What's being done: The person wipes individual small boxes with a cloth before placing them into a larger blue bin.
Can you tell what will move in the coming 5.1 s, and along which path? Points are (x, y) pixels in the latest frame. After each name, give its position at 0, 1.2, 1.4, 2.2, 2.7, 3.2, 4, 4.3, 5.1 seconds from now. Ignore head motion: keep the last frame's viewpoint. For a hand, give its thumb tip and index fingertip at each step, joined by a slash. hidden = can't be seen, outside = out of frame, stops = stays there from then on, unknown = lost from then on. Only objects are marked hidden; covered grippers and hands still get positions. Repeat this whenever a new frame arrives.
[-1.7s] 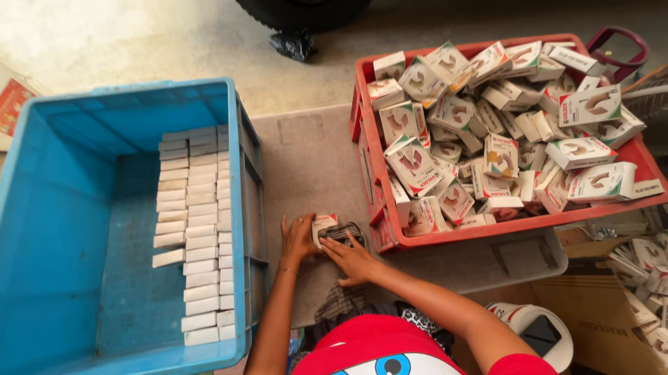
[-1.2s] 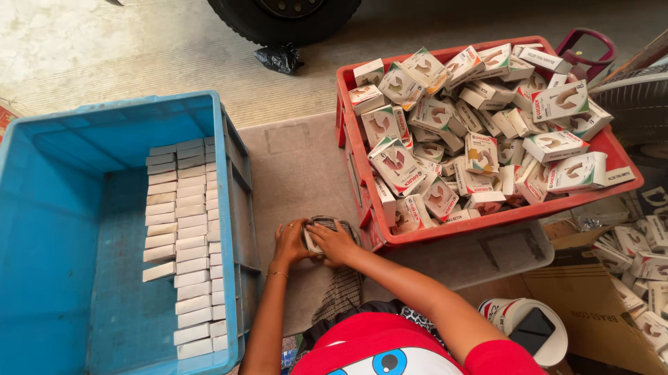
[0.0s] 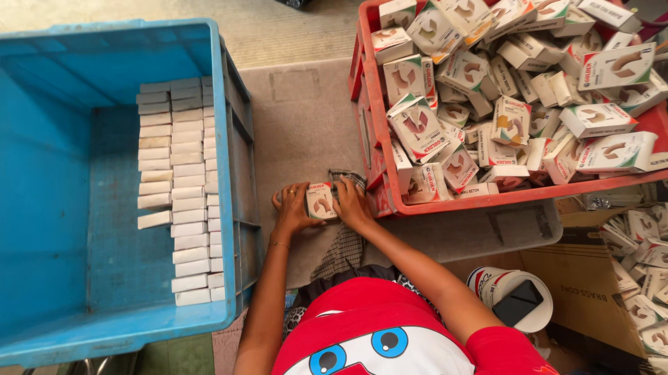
small white printed box: (320, 201) (317, 204) (317, 206) (317, 201) (317, 208) (312, 204) (333, 190) (328, 183) (312, 193)
dark checkered cloth: (345, 231) (340, 237) (340, 240) (332, 245) (339, 238) (336, 243) (346, 229) (341, 237) (335, 242)
left hand: (323, 226)/(308, 184) (316, 228)/(298, 186) (316, 229)/(299, 186) (310, 227)/(298, 183) (314, 229)/(303, 187) (315, 227)/(305, 187) (333, 204)/(330, 169) (330, 213)/(325, 168) (318, 221)/(309, 178)
right hand: (335, 200)/(336, 181) (311, 176)/(321, 183) (308, 196)/(312, 189) (318, 236)/(302, 215) (326, 206)/(316, 194) (320, 217)/(310, 200) (355, 176)/(352, 176) (332, 204)/(324, 191) (326, 232)/(314, 215)

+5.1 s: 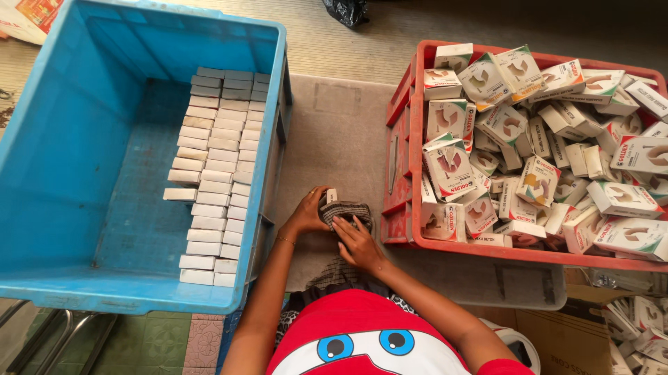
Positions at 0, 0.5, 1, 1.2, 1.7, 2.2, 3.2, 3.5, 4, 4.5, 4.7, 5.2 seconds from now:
left hand: (330, 231)/(332, 189) (333, 227)/(333, 187) (332, 226)/(331, 188) (338, 224)/(331, 185) (332, 232)/(327, 184) (326, 224)/(327, 192) (334, 225)/(325, 189) (335, 224)/(325, 188) (330, 213)/(325, 189) (330, 228)/(328, 190) (330, 227)/(328, 189) (327, 216)/(333, 189)
right hand: (337, 243)/(329, 224) (332, 227)/(331, 198) (324, 230)/(323, 204) (329, 225)/(333, 193) (331, 231)/(336, 200) (320, 237)/(324, 211) (335, 222)/(335, 203) (339, 208)/(337, 195) (321, 242)/(326, 208) (335, 183)/(341, 177) (331, 198)/(337, 182) (322, 240)/(324, 211)

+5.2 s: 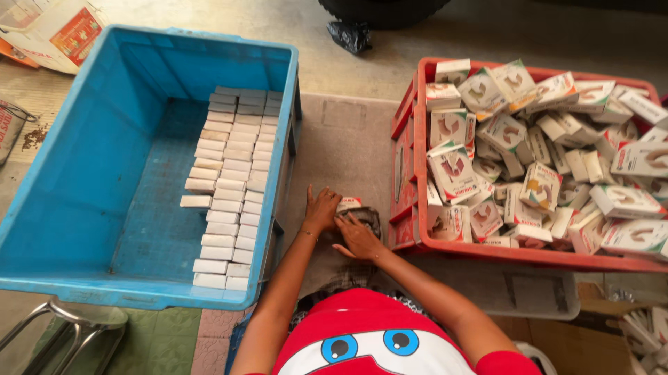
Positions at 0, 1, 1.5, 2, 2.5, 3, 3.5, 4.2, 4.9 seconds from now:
small white printed box: (349, 208) (356, 216) (342, 224) (347, 213) (343, 222) (343, 212) (344, 206) (339, 215) (343, 211)
left hand: (336, 224)/(341, 198) (351, 212)/(351, 201) (344, 245)/(338, 201) (347, 238)/(348, 198) (341, 239)/(341, 200) (340, 239)/(341, 199) (349, 232)/(334, 193) (339, 243)/(330, 202) (336, 238)/(332, 203)
right hand: (331, 246)/(333, 218) (368, 218)/(364, 205) (344, 224)/(338, 208) (345, 237)/(338, 221) (342, 220)/(339, 202) (338, 235)/(338, 216) (369, 225)/(362, 211) (344, 250)/(339, 215) (336, 261)/(330, 219)

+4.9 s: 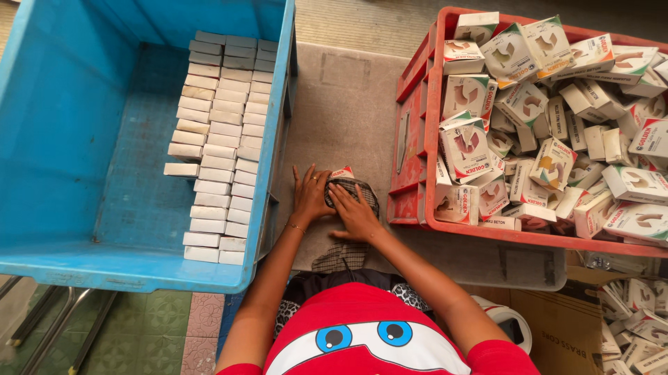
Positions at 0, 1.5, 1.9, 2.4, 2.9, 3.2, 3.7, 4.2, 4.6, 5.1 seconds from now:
small white printed box: (341, 182) (334, 166) (224, 150) (132, 173) (125, 172) (152, 189) (167, 180) (194, 167) (203, 168) (173, 184)
left hand: (333, 211)/(330, 173) (324, 149)/(316, 152) (245, 186)/(192, 141) (87, 159)/(116, 159) (67, 147)/(123, 157) (107, 153)/(142, 175) (123, 151)/(149, 157) (187, 154)/(182, 156) (199, 148)/(185, 149) (145, 141)/(168, 147)
right hand: (333, 234)/(328, 191) (347, 163)/(352, 153) (278, 176)/(276, 134) (170, 157)/(168, 157) (154, 156)/(159, 156) (165, 168)/(182, 176) (164, 154)/(182, 158) (180, 116)/(184, 120) (157, 140)/(159, 125) (195, 124)/(199, 113)

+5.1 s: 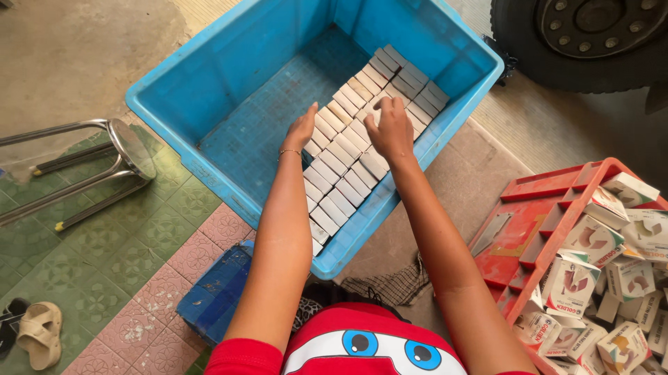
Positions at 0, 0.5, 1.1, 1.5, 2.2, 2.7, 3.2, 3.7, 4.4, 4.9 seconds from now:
small white printed box: (633, 281) (633, 281) (633, 281) (633, 281) (622, 272) outside (600, 236) (440, 210) (415, 216) (415, 220)
left hand: (315, 103)/(316, 115) (292, 80)/(292, 96) (437, 74)/(437, 62) (663, 243)/(666, 249) (627, 259)/(589, 252) outside (567, 231)/(571, 205) (434, 199)/(433, 192) (405, 243)/(410, 196) (400, 239)/(418, 200)
right hand: (368, 117)/(376, 110) (396, 98)/(396, 101) (485, 218)/(478, 204) outside/(661, 271) (639, 265)/(623, 269) outside (599, 269)/(606, 243) (445, 224)/(446, 214) (431, 231)/(445, 222) (427, 234)/(433, 223)

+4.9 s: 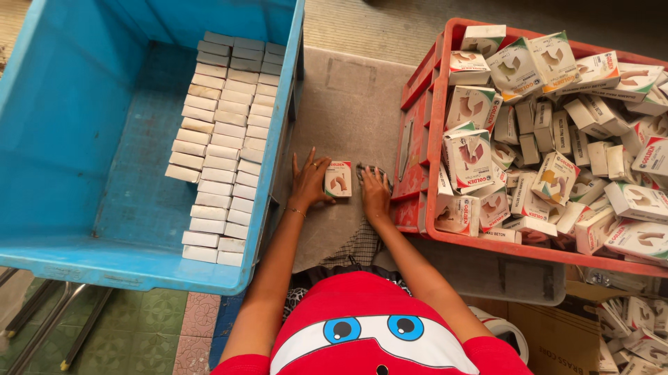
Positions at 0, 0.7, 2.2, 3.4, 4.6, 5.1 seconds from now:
left hand: (335, 204)/(331, 160) (333, 200)/(338, 161) (333, 201)/(339, 163) (336, 180)/(339, 164) (334, 205)/(339, 166) (335, 205)/(335, 165)
right hand: (362, 182)/(362, 170) (334, 215)/(332, 186) (333, 221)/(341, 177) (342, 228)/(338, 188) (334, 219)/(339, 189) (341, 206)/(345, 180)

